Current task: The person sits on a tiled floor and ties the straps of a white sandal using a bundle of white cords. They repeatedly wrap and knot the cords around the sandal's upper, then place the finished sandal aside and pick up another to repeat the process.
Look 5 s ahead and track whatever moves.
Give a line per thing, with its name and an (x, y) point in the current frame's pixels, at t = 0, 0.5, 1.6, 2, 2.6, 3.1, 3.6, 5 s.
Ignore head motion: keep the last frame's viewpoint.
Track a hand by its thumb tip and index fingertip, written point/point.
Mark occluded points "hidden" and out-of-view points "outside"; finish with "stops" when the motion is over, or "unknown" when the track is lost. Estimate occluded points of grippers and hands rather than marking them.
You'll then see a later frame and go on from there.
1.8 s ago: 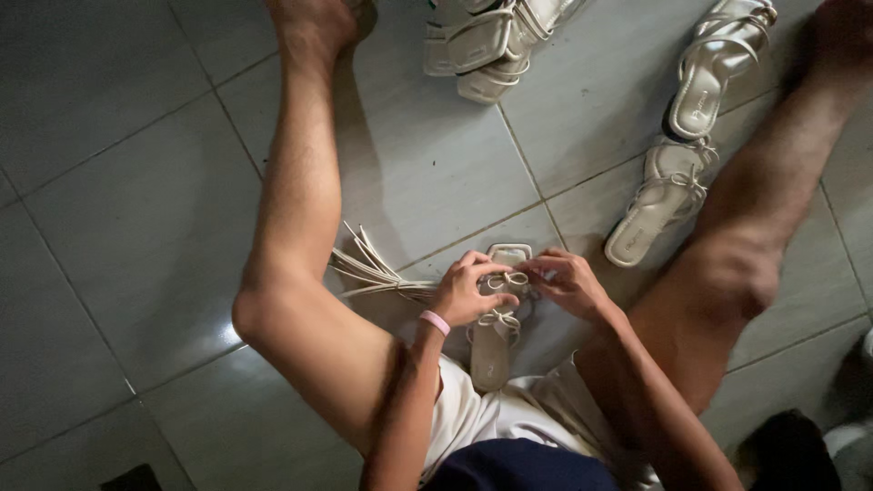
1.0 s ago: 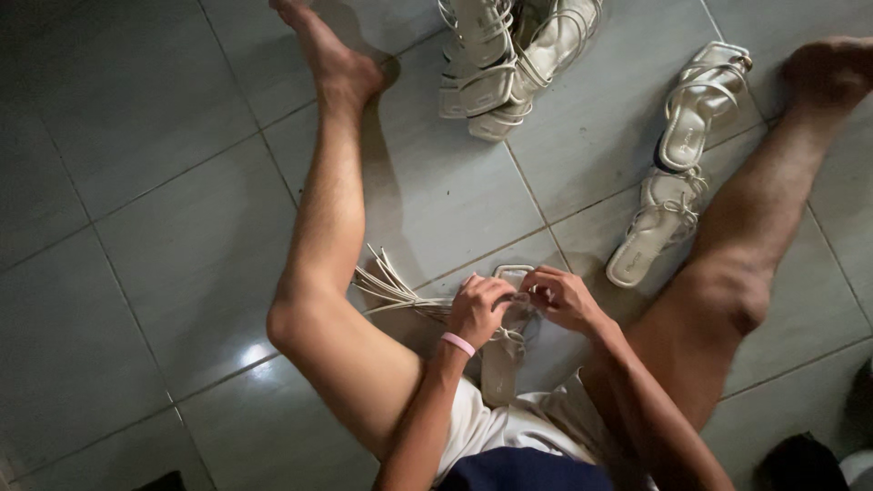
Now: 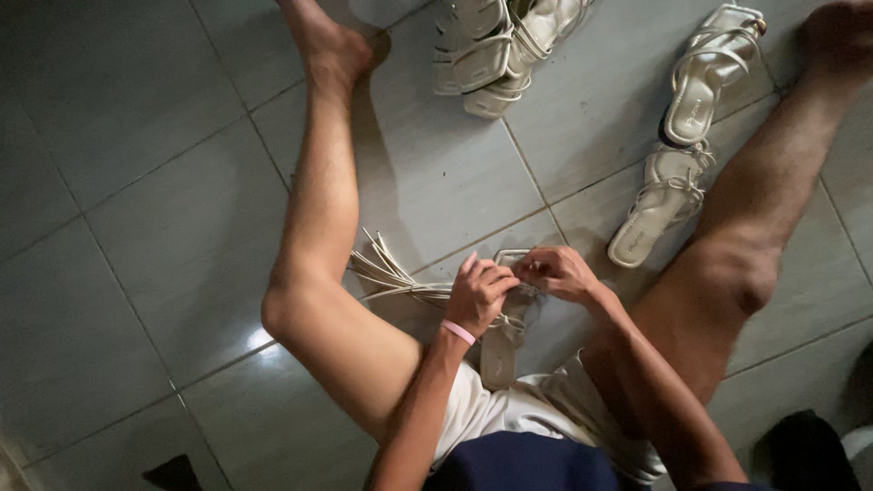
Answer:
left hand: (504, 289)/(515, 282) (501, 296)/(503, 270) (491, 299)/(510, 282) (490, 297)/(508, 283) (503, 299)/(499, 285) (502, 287)/(499, 287) (500, 290)/(494, 290) (480, 284)/(473, 288)
right hand: (527, 276)/(525, 268) (527, 282)/(516, 271) (520, 285)/(515, 277) (519, 285)/(517, 279) (525, 295)/(517, 282) (510, 297)/(510, 283) (506, 307)/(509, 293) (489, 296)/(489, 283)

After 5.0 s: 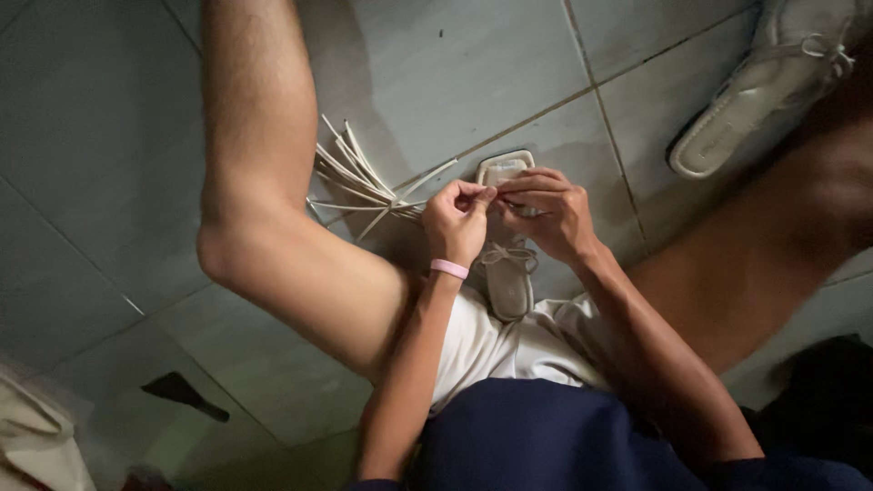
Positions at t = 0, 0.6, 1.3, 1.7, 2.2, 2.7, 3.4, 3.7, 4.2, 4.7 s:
white sandal with cord bows: (507, 239) (500, 240) (497, 243) (496, 241) (492, 243) (488, 248) stops
left hand: (492, 188)/(483, 193) (484, 200)/(470, 182) (490, 211)/(496, 194) (488, 206)/(494, 195) (479, 218)/(458, 164) (485, 222)/(483, 203) (496, 228)/(482, 217) (493, 233)/(474, 197) (475, 226)/(466, 214) (481, 223)/(481, 211)
right hand: (502, 208)/(503, 192) (522, 227)/(529, 194) (509, 209)/(500, 206) (519, 204)/(504, 206) (548, 190)/(536, 184) (508, 212)/(492, 202) (512, 209)/(499, 200) (509, 212)/(497, 193) (511, 221)/(509, 210) (509, 218)/(503, 218)

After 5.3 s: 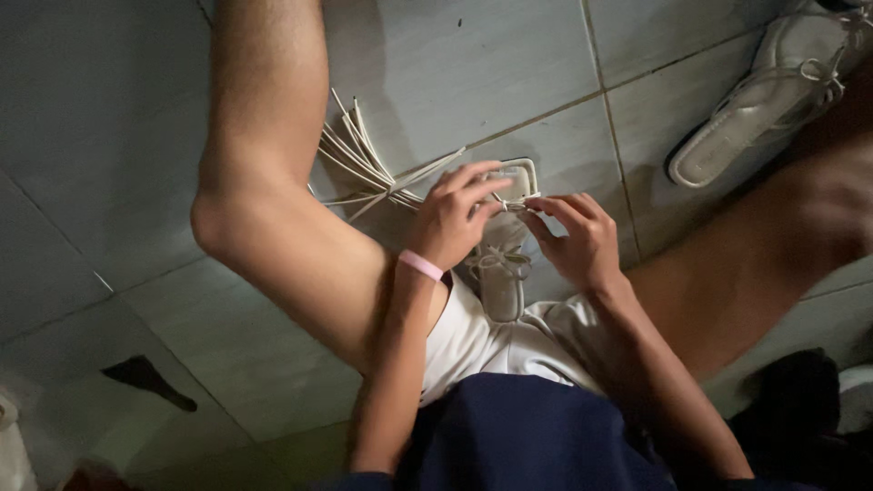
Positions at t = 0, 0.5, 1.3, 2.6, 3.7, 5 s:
left hand: (497, 208)/(508, 181) (526, 210)/(528, 199) (511, 189)/(507, 183) (501, 216)/(496, 201) (492, 199)/(486, 195) (496, 196)/(488, 194)
right hand: (528, 215)/(532, 201) (527, 215)/(535, 208) (532, 208)/(537, 200) (520, 205)/(525, 193) (521, 209)/(515, 184) (511, 213)/(513, 204)

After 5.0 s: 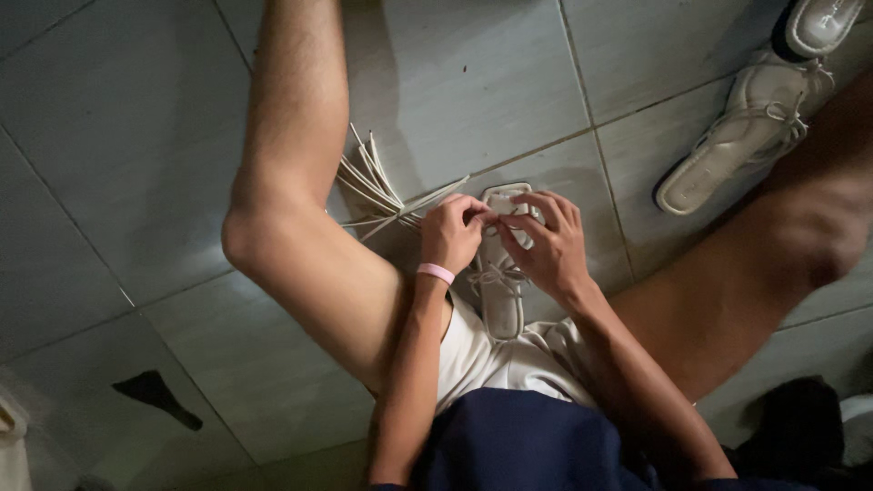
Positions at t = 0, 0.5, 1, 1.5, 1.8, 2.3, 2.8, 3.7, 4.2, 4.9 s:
white sandal with cord bows: (503, 262) (499, 254) (505, 259) (505, 261) (507, 259) (513, 247) (624, 177) (869, 163) stops
white wide-strap sandal with gold ornament: (823, 23) (823, 23) (823, 23) (823, 23) (823, 23) (823, 23) (823, 23) outside (869, 10) outside
left hand: (491, 214)/(484, 212) (477, 216)/(459, 201) (492, 232)/(483, 221) (492, 228)/(481, 213) (497, 225)/(478, 212) (475, 220)/(470, 204) (542, 202)/(536, 164) (499, 205)/(498, 188) (472, 205)/(469, 192) (502, 229)/(502, 217)
right hand: (504, 228)/(506, 219) (532, 233)/(536, 210) (523, 229)/(521, 215) (523, 229)/(521, 213) (541, 240)/(550, 207) (555, 228)/(561, 213) (552, 215)/(646, 192) (822, 27)/outside (712, 111)/(812, 73) outside

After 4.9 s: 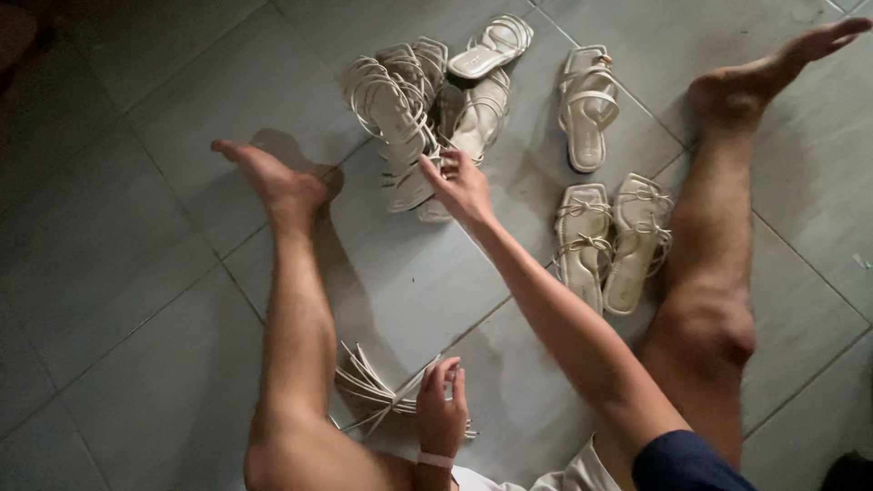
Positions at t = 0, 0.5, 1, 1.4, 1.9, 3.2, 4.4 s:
white thin-strap sandal: (389, 112) (372, 109) (349, 112) (303, 195) (471, 366) (475, 344) (470, 347)
bundle of white cords: (390, 401) (390, 401) (390, 401) (390, 401) (390, 401) (371, 355) (388, 356)
single white cord: hidden hidden hidden hidden hidden (311, 410) (488, 360)
left hand: (459, 372)/(456, 362) (464, 379)/(461, 369) (459, 384)/(455, 374) (465, 385)/(462, 377) (419, 356)/(412, 347) (284, 428)/(288, 427) (467, 351)/(466, 344)
right hand: (423, 163)/(445, 156) (363, 161)/(378, 109) (357, 154)/(376, 139) (369, 203)/(367, 171) (495, 374)/(493, 357) (496, 340)/(490, 334) (514, 377)/(509, 370)

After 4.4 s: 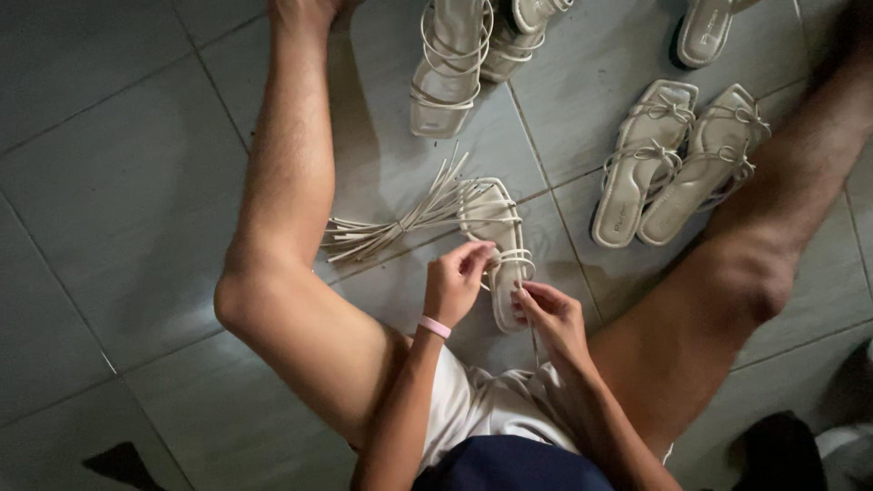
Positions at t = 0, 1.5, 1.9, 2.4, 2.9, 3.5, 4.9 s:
single white cord: (507, 270) (500, 242) (513, 230) (510, 233) (509, 222) (516, 249) (566, 270)
left hand: (496, 254)/(494, 246) (502, 246)/(505, 240) (512, 255)/(513, 236) (510, 260)/(513, 231) (516, 262)/(515, 245) (522, 272)/(518, 260) (512, 267)/(506, 258)
right hand: (523, 295)/(518, 285) (527, 299)/(524, 277) (520, 275)/(524, 265) (518, 253)/(516, 242) (516, 254)/(515, 227) (520, 241)/(518, 233) (520, 256)/(515, 253)

